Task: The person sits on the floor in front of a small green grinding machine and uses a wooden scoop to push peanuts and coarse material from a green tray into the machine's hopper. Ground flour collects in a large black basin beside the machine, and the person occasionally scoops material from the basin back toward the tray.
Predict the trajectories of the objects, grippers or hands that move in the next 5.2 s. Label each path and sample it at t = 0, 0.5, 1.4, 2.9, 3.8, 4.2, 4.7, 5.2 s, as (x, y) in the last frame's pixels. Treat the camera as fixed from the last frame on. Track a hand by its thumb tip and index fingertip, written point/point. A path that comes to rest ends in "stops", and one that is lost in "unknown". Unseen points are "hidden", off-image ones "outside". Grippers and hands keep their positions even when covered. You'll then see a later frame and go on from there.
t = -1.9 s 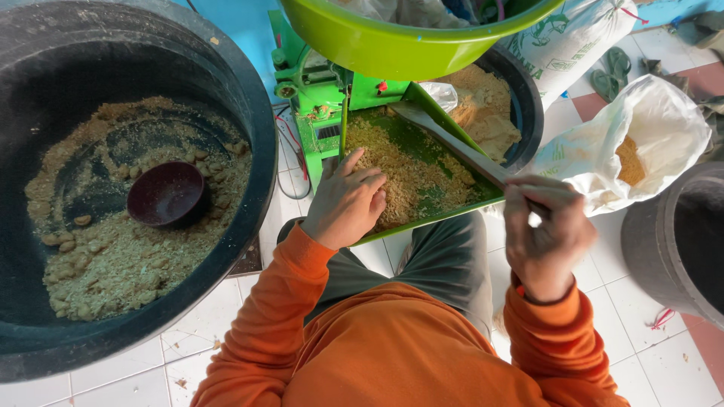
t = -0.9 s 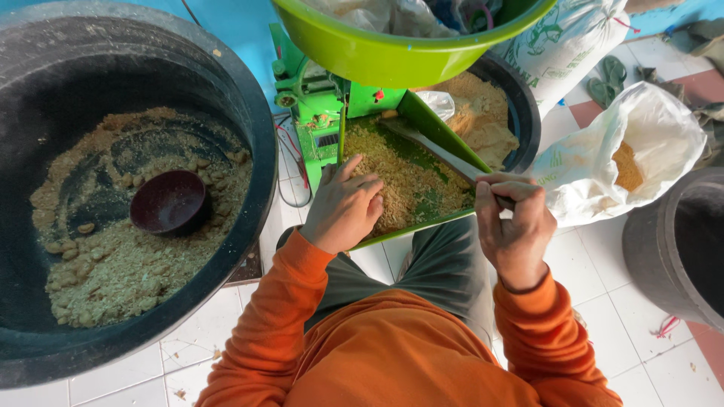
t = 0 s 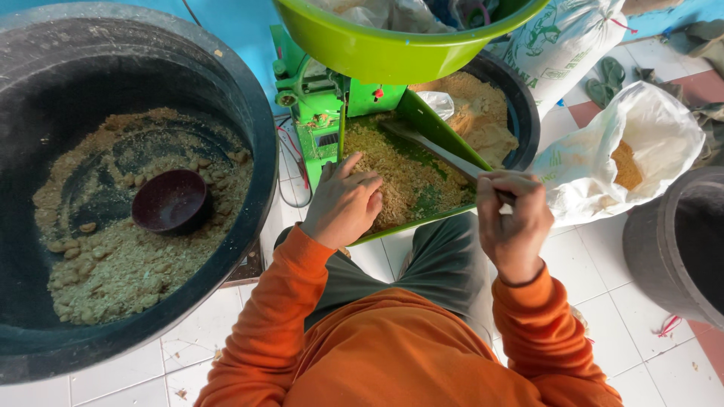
long wooden spatula: (449, 158) (435, 176) (461, 173) (428, 157) (399, 167) (418, 157) (442, 160) (456, 170)
right hand: (482, 181)/(501, 184) (476, 200)/(491, 198) (543, 195)/(563, 189) (454, 192)/(460, 186) (422, 201)/(430, 195) (440, 193)/(444, 187) (477, 195)/(486, 189) (510, 194)/(519, 187)

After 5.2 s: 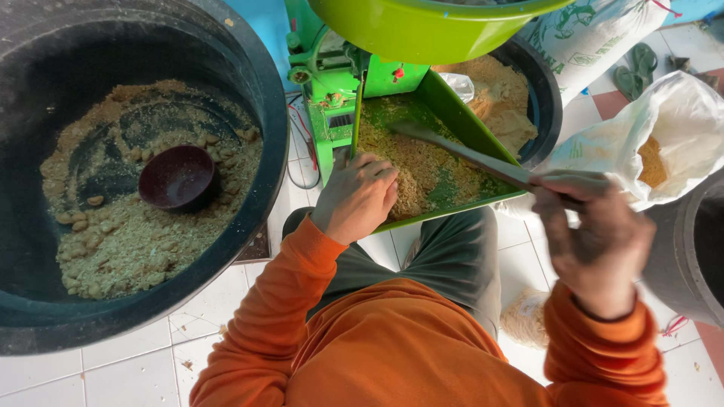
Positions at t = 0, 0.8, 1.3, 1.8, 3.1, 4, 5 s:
long wooden spatula: (481, 161) (433, 147) (535, 165) (512, 160) (512, 157) (444, 149) (473, 165)
left hand: (392, 188)/(390, 183) (392, 187)/(389, 183) (398, 169)/(389, 163) (401, 218)/(404, 201) (367, 164)/(366, 155) (379, 165)/(369, 152) (376, 168)/(367, 155)
right hand: (539, 189)/(550, 182) (451, 184)/(457, 177) (619, 213)/(631, 203) (578, 196)/(595, 190) (592, 185)/(600, 184) (475, 190)/(484, 185) (541, 185)/(554, 179)

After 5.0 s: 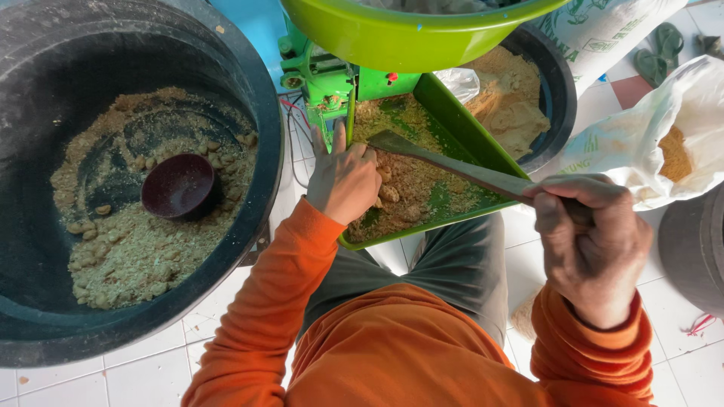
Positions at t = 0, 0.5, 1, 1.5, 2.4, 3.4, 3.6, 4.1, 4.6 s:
long wooden spatula: (469, 172) (418, 152) (502, 174) (474, 153) (430, 168) (519, 182) (564, 209) (450, 135) (442, 142)
left hand: (374, 172)/(365, 159) (375, 174)/(369, 157) (373, 147)/(369, 156) (365, 152)/(362, 155) (374, 188)/(362, 179) (364, 168)/(359, 163) (375, 148)/(369, 144) (389, 181)/(384, 177) (388, 182)/(380, 175)
right hand: (542, 193)/(555, 187) (445, 194)/(456, 187) (559, 206)/(575, 206) (517, 187)/(529, 180) (467, 210)/(479, 203) (637, 237)/(631, 237) (669, 245)/(663, 249) (476, 166)/(487, 159) (466, 181)/(474, 173)

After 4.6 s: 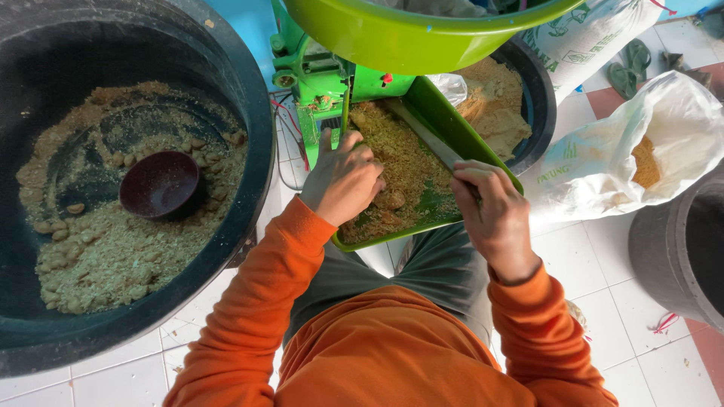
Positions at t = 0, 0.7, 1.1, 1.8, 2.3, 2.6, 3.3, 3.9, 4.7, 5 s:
long wooden spatula: (436, 145) (423, 168) (431, 172) (410, 167) (473, 174) (435, 143) (442, 147) (439, 154) (417, 179) (413, 183)
left hand: (379, 184)/(371, 177) (377, 195)/(372, 192) (379, 195)/(369, 191) (377, 193)/(368, 190) (365, 143)/(361, 152) (363, 158)/(354, 165) (373, 183)/(364, 185) (379, 190)/(374, 185) (381, 195)/(371, 197) (379, 193)/(371, 197)
right hand: (458, 184)/(466, 176) (459, 211)/(474, 206) (468, 206)/(488, 203) (427, 205)/(443, 202) (531, 218)/(553, 219) (460, 181)/(471, 177) (468, 194)/(473, 182) (472, 196)/(485, 192) (451, 228)/(469, 224) (447, 228)/(466, 228)

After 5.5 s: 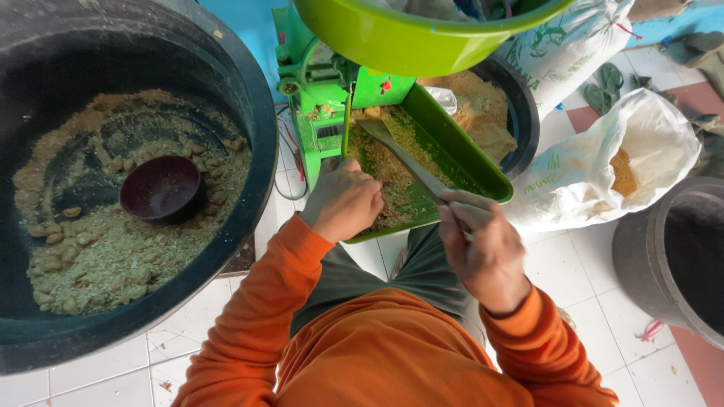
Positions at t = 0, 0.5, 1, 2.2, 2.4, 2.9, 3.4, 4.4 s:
long wooden spatula: (414, 167) (429, 157) (405, 165) (475, 182) (424, 167) (403, 157) (490, 203) (410, 177)
left hand: (378, 198)/(367, 202) (377, 199)/(368, 201) (379, 198)/(370, 202) (374, 169)/(367, 176) (372, 193)/(364, 195) (358, 212)/(350, 221) (356, 151)/(358, 152) (362, 184)/(364, 177)
right hand: (445, 212)/(460, 207) (463, 182)/(475, 179) (430, 208)/(440, 206) (542, 222)/(555, 221) (466, 210)/(475, 203) (423, 203)/(435, 196) (584, 242)/(600, 241) (426, 212)/(441, 208)

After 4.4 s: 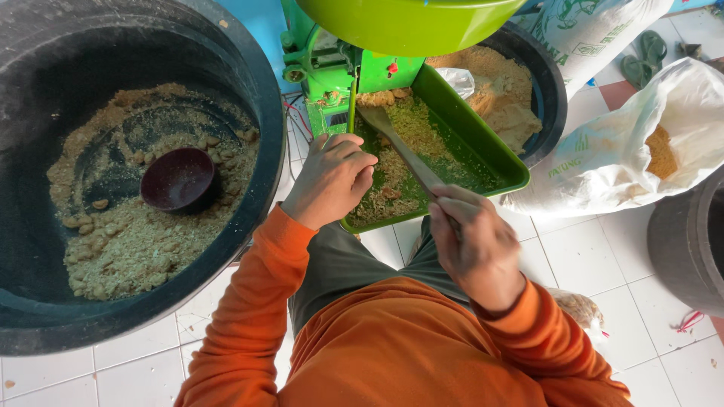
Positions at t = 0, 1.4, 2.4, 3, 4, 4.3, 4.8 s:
long wooden spatula: (414, 164) (484, 152) (485, 160) (356, 118) (296, 108) (300, 110) (309, 119)
left hand: (370, 172)/(372, 165) (384, 125)/(384, 119) (401, 175)/(410, 138) (397, 129)/(388, 126) (345, 114)/(341, 112) (349, 119)/(348, 111) (356, 126)/(355, 123)
right hand: (431, 200)/(446, 196) (531, 195)/(543, 187) (533, 184)/(553, 174) (479, 195)/(432, 196) (409, 201)/(381, 225) (425, 191)/(396, 216) (439, 184)/(415, 193)

